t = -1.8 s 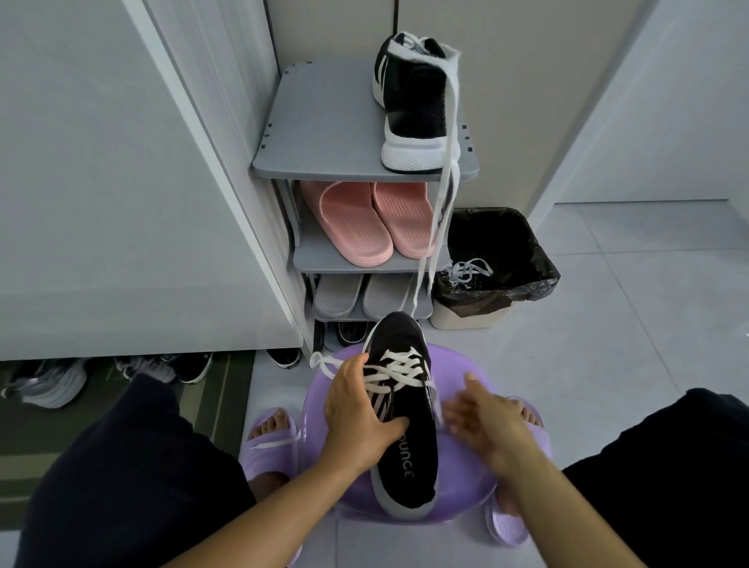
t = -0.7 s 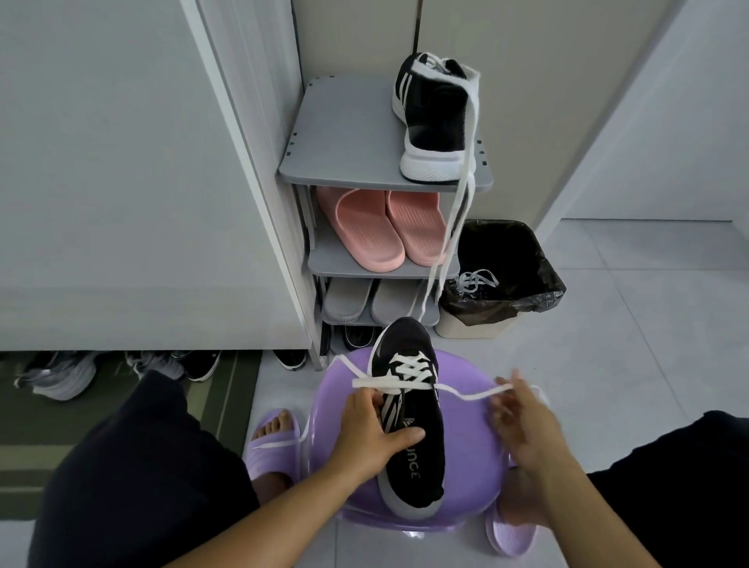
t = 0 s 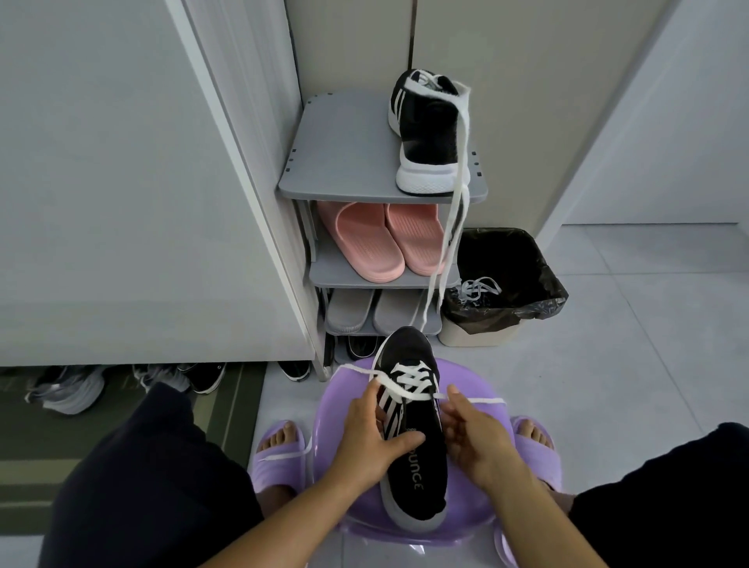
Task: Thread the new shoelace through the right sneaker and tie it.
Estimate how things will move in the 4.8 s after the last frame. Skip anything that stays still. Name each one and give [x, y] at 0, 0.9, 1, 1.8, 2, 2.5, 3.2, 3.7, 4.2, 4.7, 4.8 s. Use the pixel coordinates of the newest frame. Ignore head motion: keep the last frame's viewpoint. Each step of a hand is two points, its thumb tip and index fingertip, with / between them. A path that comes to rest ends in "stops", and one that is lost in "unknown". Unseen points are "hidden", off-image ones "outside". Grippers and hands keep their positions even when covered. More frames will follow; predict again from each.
white shoelace: [414, 385] [414, 384] [415, 383] [426, 385] [431, 375] [419, 378] [421, 385] [423, 384] [406, 383] stops
left hand: [428, 436]/[388, 372] [390, 396]/[381, 406] [397, 390]/[384, 393] [436, 307]/[459, 335] [445, 289]/[455, 295] [383, 299]/[379, 277] [413, 350]/[405, 352] [412, 360]/[408, 361] [388, 418]/[389, 404] [389, 421]/[392, 408] [389, 411]/[396, 410]
right hand: [444, 387]/[438, 408] [455, 388]/[452, 392] [457, 382]/[455, 387] [442, 331]/[428, 332] [454, 352]/[441, 360] [469, 372]/[476, 341] [463, 359]/[460, 342] [426, 355]/[416, 374] [408, 399]/[410, 404] [398, 399]/[401, 404] [398, 401]/[397, 404]

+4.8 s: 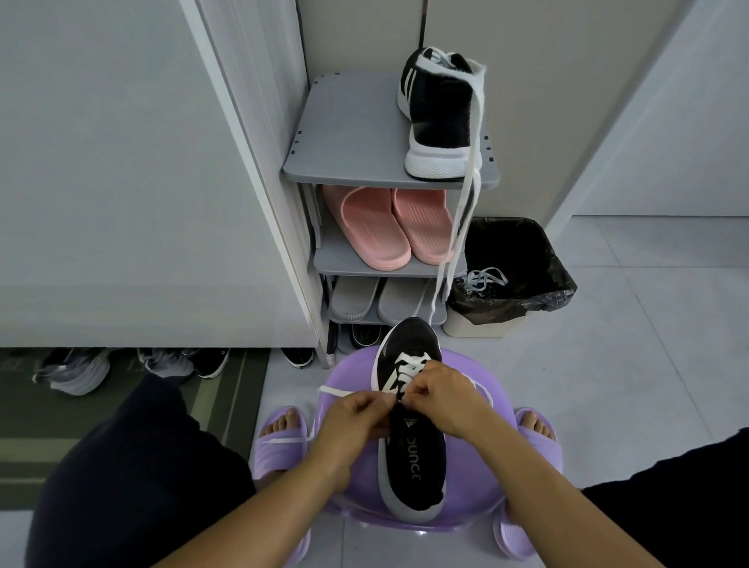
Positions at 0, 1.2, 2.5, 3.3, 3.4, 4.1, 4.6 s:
white shoelace: [407, 371] [398, 388] [412, 376] [421, 364] [406, 370] [405, 370] [419, 373]
left hand: [392, 400]/[399, 399] [275, 384]/[286, 388] [379, 386]/[384, 390] [360, 326]/[357, 320] [315, 357]/[308, 349] [294, 349]/[302, 360] [417, 380]/[420, 378]
right hand: [402, 391]/[401, 393] [425, 412]/[475, 371] [418, 404]/[430, 374] [510, 288]/[526, 299] [519, 303]/[532, 317] [505, 314]/[496, 340] [433, 375]/[441, 366]

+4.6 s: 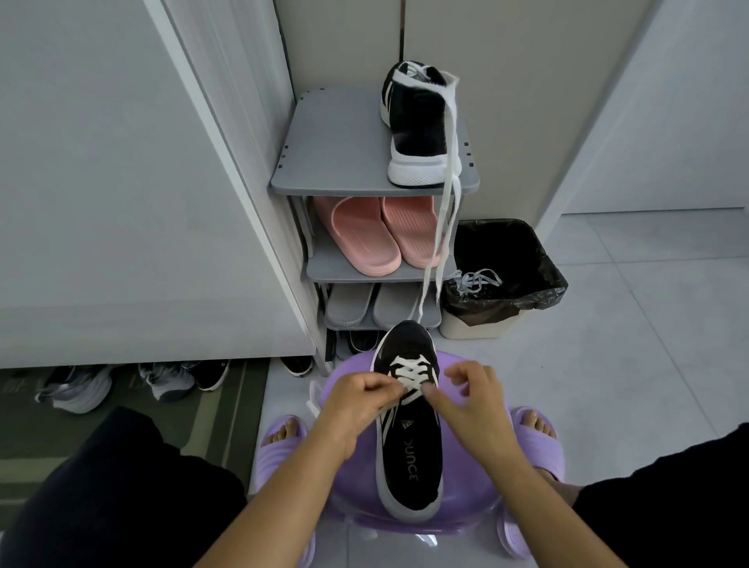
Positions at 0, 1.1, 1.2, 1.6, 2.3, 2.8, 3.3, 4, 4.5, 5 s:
left hand: [410, 382]/[412, 379] [425, 397]/[428, 402] [425, 399]/[428, 403] [424, 396]/[426, 404] [430, 397]/[429, 396] [425, 439]/[372, 380] [414, 429]/[383, 402] [393, 387]/[390, 382] [388, 357]/[391, 348] [392, 395]/[388, 404]
right hand: [425, 376]/[433, 367] [436, 406]/[431, 402] [435, 407]/[431, 402] [439, 405]/[432, 400] [439, 398]/[434, 400] [435, 392]/[430, 409] [520, 384]/[521, 389] [473, 395]/[468, 408] [480, 387]/[473, 390] [453, 388]/[447, 393]

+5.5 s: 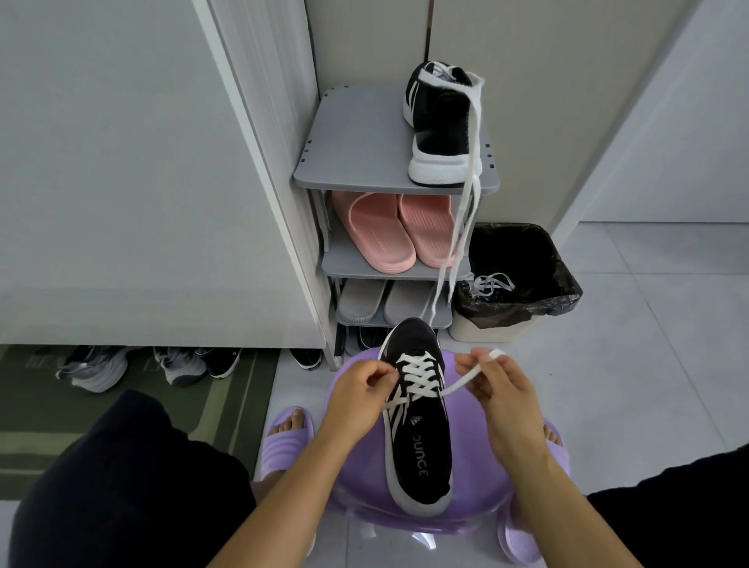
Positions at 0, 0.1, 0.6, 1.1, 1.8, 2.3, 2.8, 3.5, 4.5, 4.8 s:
white shoelace: [420, 378] [427, 382] [469, 378] [423, 375] [423, 376] [424, 377] [418, 379] [411, 371] [412, 388] [420, 383]
left hand: [398, 367]/[404, 370] [430, 355]/[438, 354] [455, 304]/[486, 337] [367, 312]/[376, 309] [395, 351]/[399, 341] [409, 364]/[413, 366] [398, 411]/[402, 405] [392, 405]/[401, 406] [310, 392]/[322, 378] [400, 406]/[404, 402]
right hand: [479, 350]/[467, 348] [481, 324]/[466, 319] [472, 295]/[458, 312] [550, 375]/[536, 368] [482, 362]/[473, 361] [438, 366]/[438, 372] [416, 399]/[416, 400] [398, 394]/[394, 392] [421, 415]/[470, 363] [420, 420]/[465, 370]

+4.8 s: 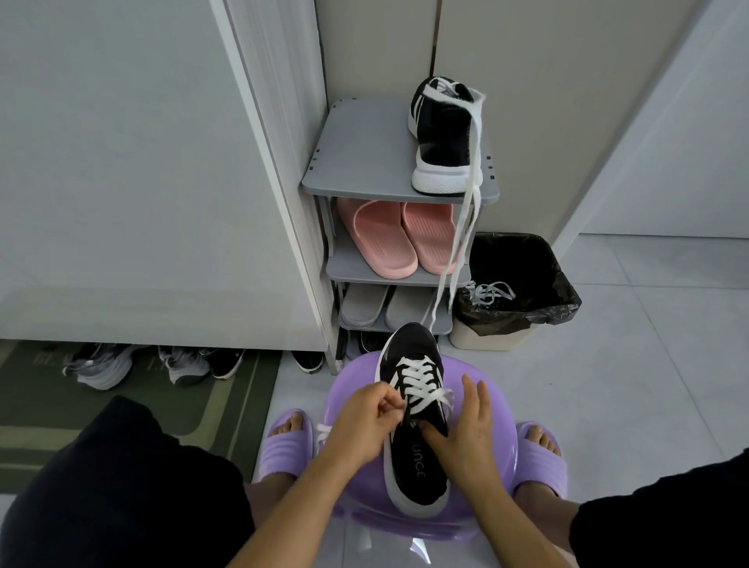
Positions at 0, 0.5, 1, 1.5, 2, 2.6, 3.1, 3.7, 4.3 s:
white shoelace: [419, 385] [418, 388] [411, 391] [409, 392] [411, 387] [419, 364] [406, 377] [429, 373] [412, 377]
left hand: [399, 407]/[403, 404] [374, 436]/[381, 416] [356, 434]/[354, 437] [359, 442]/[359, 451] [387, 387]/[383, 395] [419, 375]/[425, 382] [303, 352]/[304, 347] [440, 351]/[446, 353] [417, 402]/[416, 384]
right hand: [418, 423]/[463, 375] [420, 424]/[435, 392] [424, 422]/[430, 391] [420, 419]/[429, 392] [422, 413]/[436, 383] [411, 325]/[414, 334] [496, 341]/[489, 352] [443, 329]/[448, 337] [419, 387]/[420, 379]

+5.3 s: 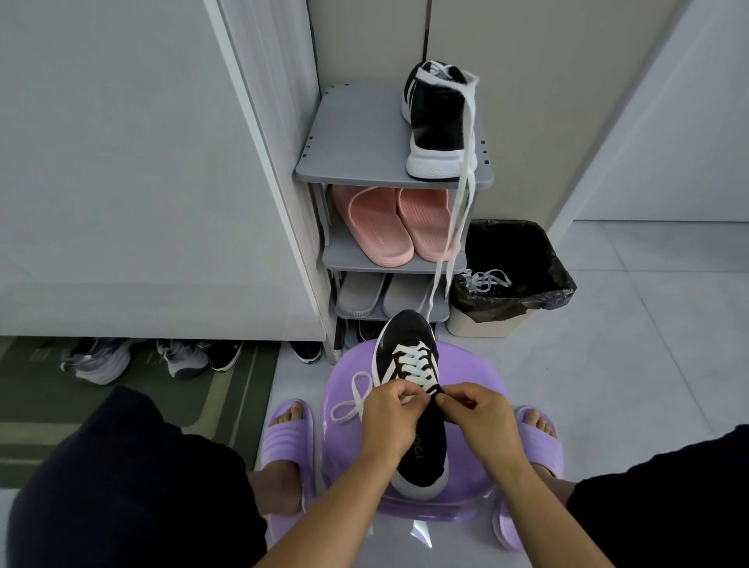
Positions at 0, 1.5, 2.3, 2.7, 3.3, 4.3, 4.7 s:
left hand: [427, 390]/[430, 394] [411, 404]/[384, 359] [412, 427]/[392, 415] [413, 421]/[395, 416] [416, 401]/[392, 406] [405, 356]/[410, 351] [400, 353]/[400, 353]
right hand: [438, 397]/[433, 393] [569, 380]/[564, 382] [506, 370]/[499, 388] [529, 374]/[529, 381] [501, 382]/[495, 381] [419, 351]/[412, 351] [421, 348]/[421, 354]

